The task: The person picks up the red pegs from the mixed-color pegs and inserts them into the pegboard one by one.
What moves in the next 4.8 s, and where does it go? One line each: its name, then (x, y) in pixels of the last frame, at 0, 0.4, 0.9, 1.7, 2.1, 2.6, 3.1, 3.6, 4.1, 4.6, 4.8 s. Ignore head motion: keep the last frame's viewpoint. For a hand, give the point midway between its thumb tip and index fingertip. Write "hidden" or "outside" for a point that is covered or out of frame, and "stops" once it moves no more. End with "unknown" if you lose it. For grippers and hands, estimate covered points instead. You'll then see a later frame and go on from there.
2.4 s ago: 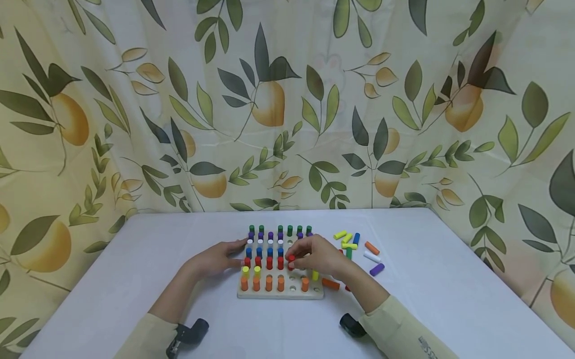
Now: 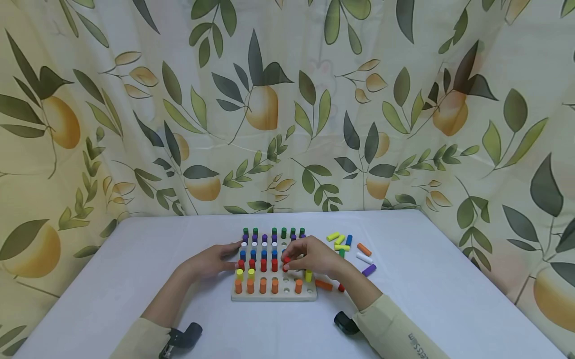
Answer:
right hand: (294, 263) (294, 263) (295, 262) (295, 262) (296, 257) (305, 251) (322, 250) (339, 249) (344, 251) (342, 256) (343, 257)

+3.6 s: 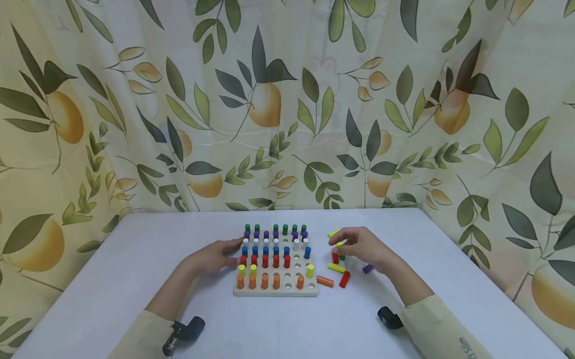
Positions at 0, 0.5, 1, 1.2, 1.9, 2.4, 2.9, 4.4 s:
red peg: (335, 256) (335, 256) (335, 256) (334, 255) (332, 256) (336, 244) (333, 243) (330, 245)

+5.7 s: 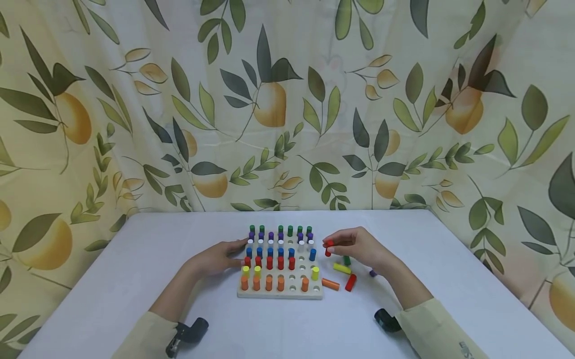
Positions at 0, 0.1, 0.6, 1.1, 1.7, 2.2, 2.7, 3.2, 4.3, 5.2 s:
red peg: (329, 247) (328, 248) (323, 250) (320, 252) (315, 252) (312, 254) (309, 256) (305, 257) stops
right hand: (336, 246) (335, 246) (332, 248) (327, 251) (323, 251) (320, 252) (316, 255) (314, 255) (312, 258) (312, 259)

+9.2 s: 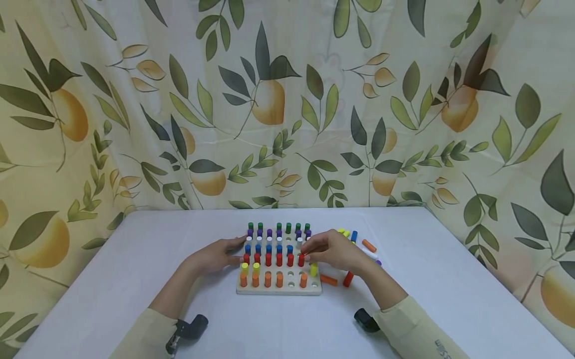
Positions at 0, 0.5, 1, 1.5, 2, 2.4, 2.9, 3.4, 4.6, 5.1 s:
right hand: (313, 255) (320, 251) (331, 253) (340, 258) (344, 265) (348, 267) (355, 275) (357, 279) (351, 280) (348, 275)

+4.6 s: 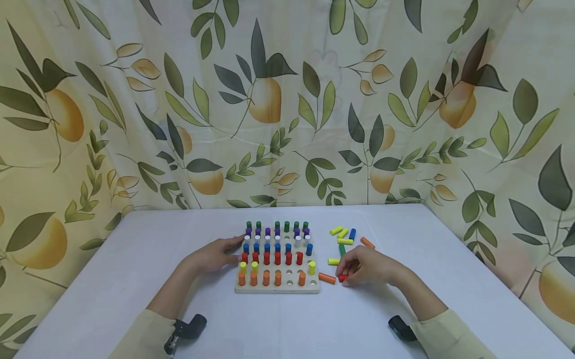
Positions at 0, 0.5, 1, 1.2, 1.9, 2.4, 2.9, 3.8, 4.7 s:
red peg: (344, 277) (341, 270) (341, 263) (340, 257) (333, 253) (328, 253) (324, 253) (317, 252) (312, 253)
right hand: (349, 278) (346, 273) (346, 264) (346, 257) (339, 251) (334, 251) (330, 251) (325, 250) (318, 251)

